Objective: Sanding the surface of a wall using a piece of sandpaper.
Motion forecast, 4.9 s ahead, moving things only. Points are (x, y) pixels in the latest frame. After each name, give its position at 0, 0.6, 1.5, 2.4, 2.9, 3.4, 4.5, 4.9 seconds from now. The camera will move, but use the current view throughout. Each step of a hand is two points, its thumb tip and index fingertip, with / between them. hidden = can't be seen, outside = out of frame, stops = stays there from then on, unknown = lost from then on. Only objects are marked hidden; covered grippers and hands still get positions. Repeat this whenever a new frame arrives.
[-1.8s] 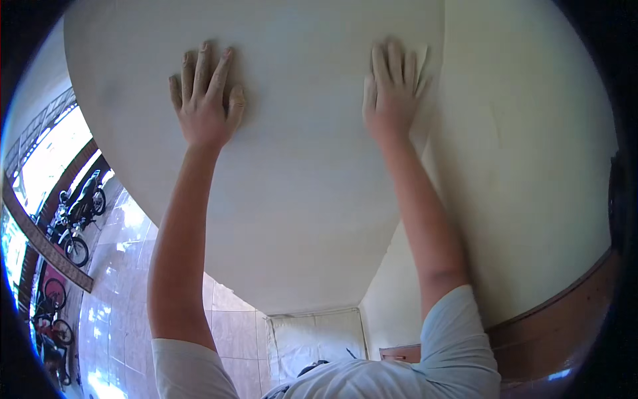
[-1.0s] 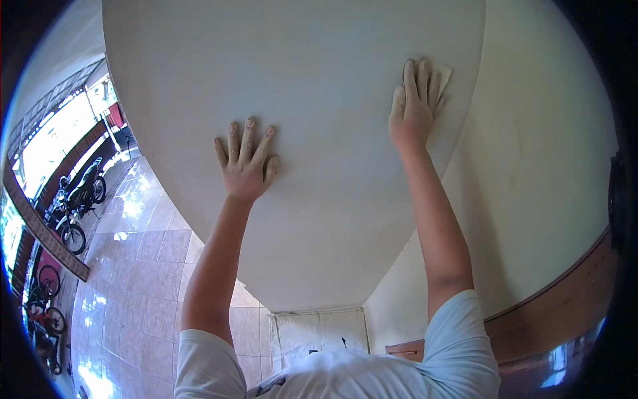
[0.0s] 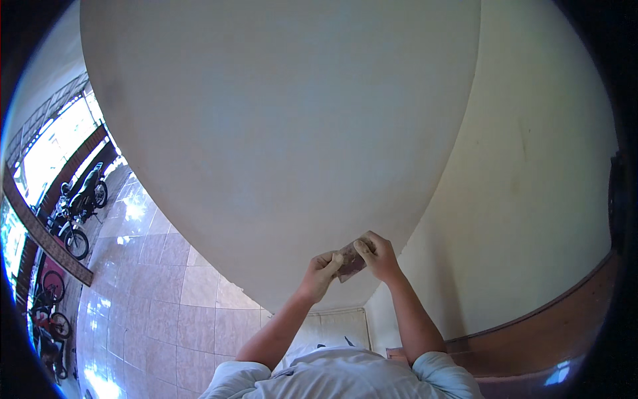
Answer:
folded piece of sandpaper: (352, 260) (346, 244) (209, 109) (176, 48) (276, 77) (176, 43) (158, 69) (166, 81)
left hand: (339, 256)/(348, 252) (333, 239)/(352, 230) (221, 123)/(219, 92) (220, 66)/(221, 34) (266, 89)/(278, 58) (217, 60)/(215, 29) (186, 84)/(180, 55) (192, 97)/(181, 68)
right hand: (356, 241)/(359, 246) (352, 222)/(356, 224) (376, 115)/(384, 89) (374, 83)/(382, 52) outside unknown

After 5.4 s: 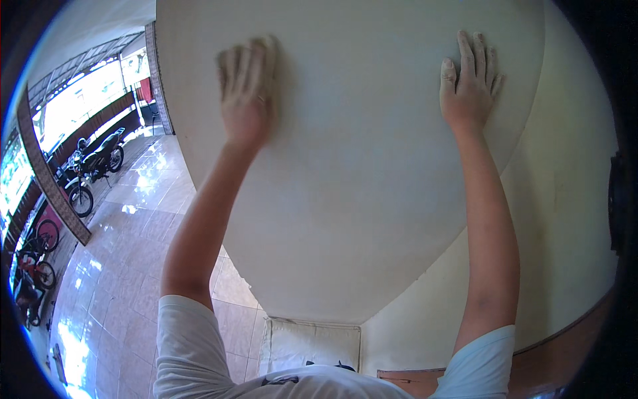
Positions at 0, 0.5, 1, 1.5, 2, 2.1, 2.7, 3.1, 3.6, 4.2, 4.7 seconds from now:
folded piece of sandpaper: (247, 62) (233, 51) (275, 67) (241, 24) (339, 40) (292, 9) (330, 15) (416, 61) (365, 14) (253, 42) (242, 102)
left hand: (267, 85)/(272, 51) (253, 77)/(261, 44) (270, 78)/(272, 44) (288, 50)/(288, 14) (333, 53)/(351, 21) (324, 36)/(333, 2) (357, 43)/(369, 6) (405, 75)/(433, 49) (387, 53)/(415, 27) (284, 65)/(284, 30) (260, 120)/(252, 90)
right hand: (448, 59)/(461, 32) (443, 58)/(456, 31) (444, 60)/(457, 32) (441, 59)/(454, 31) (447, 65)/(459, 37) (448, 76)/(462, 48) (454, 134)/(469, 108) (452, 160)/(465, 136) (449, 161)/(462, 136) (458, 163)/(471, 139) (462, 164)/(475, 140)

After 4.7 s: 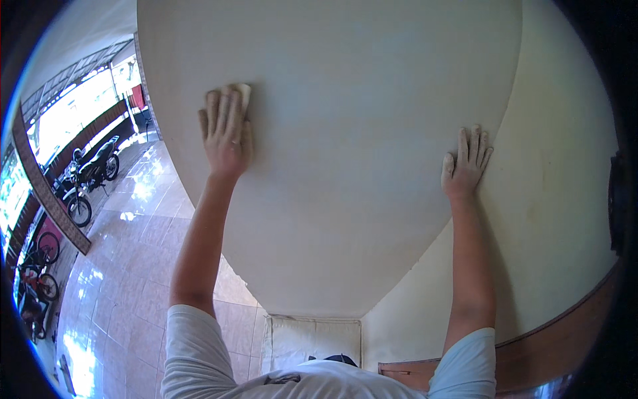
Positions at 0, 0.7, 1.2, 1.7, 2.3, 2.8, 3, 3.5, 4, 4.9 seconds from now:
folded piece of sandpaper: (229, 105) (205, 156) (227, 174) (224, 72) (400, 132) (416, 117) (436, 96) (489, 71) (481, 61) (474, 88)
left hand: (248, 121)/(238, 93) (236, 167)/(222, 146) (234, 182)/(222, 159) (253, 81)/(234, 54) (397, 140)/(415, 126) (402, 96)/(408, 93) (377, 71)/(377, 49) (338, 60)/(342, 24) (331, 57)/(336, 21) (319, 90)/(323, 55)
right hand: (449, 152)/(461, 128) (453, 154)/(467, 129) (454, 156)/(469, 131) (454, 155)/(468, 132) (446, 154)/(463, 132) (424, 122)/(404, 118) (438, 106)/(436, 87) (451, 77)/(456, 49) (449, 67)/(453, 43) (444, 94)/(450, 70)

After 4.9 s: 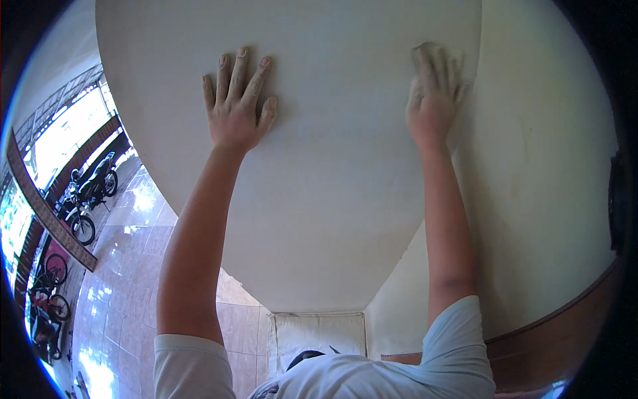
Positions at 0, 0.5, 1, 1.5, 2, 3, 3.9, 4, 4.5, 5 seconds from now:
folded piece of sandpaper: (438, 66) (422, 42) (424, 43) (403, 45) (409, 82) (413, 150) (410, 173) (420, 157) (412, 168) (410, 183)
right hand: (406, 77)/(407, 50) (404, 55)/(403, 26) (409, 54)/(407, 26) (406, 60)/(404, 33) (405, 99)/(402, 72) (395, 171)/(397, 152) (394, 180)/(403, 159) (398, 169)/(408, 146) (386, 179)/(398, 158) (388, 192)/(398, 172)

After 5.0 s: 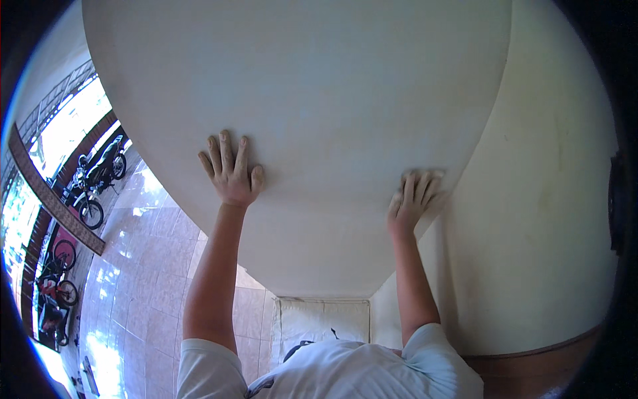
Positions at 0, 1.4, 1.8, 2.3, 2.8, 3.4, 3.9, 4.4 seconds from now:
folded piece of sandpaper: (423, 183) (411, 169) (402, 173) (401, 163) (423, 91) (428, 107) (408, 148) (391, 184)
left hand: (255, 164)/(241, 136) (257, 164)/(244, 135) (257, 163)/(244, 135) (257, 163)/(243, 134) (257, 164)/(245, 135) (258, 162)/(245, 135) (260, 189)/(250, 166) (272, 218)/(254, 200)
right hand: (398, 190)/(411, 170) (387, 187)/(395, 163) (380, 184)/(386, 162) (383, 165)/(389, 141) (393, 111)/(400, 81) (396, 133)/(406, 105) (378, 169)/(388, 144) (363, 196)/(378, 174)

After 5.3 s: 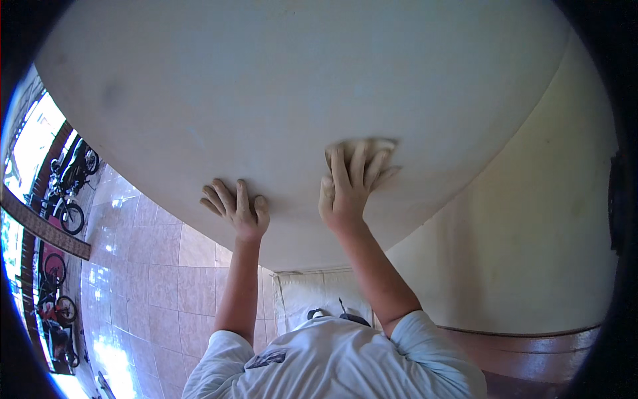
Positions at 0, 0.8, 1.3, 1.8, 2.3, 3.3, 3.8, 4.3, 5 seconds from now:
folded piece of sandpaper: (361, 157) (336, 190) (343, 167) (335, 144) (335, 144) (334, 197) (331, 224) (337, 220) (269, 147)
left hand: (255, 197)/(235, 177) (264, 199)/(248, 179) (264, 200)/(249, 182) (262, 201)/(255, 184) (263, 202)/(255, 184) unknown
right hand: (326, 178)/(332, 152) (306, 199)/(307, 180) (313, 187)/(317, 163) (302, 176)/(307, 149) (304, 178)/(307, 153) (314, 209)/(313, 193) (343, 224)/(342, 223) (356, 207)/(359, 209) (402, 151)/(412, 133)

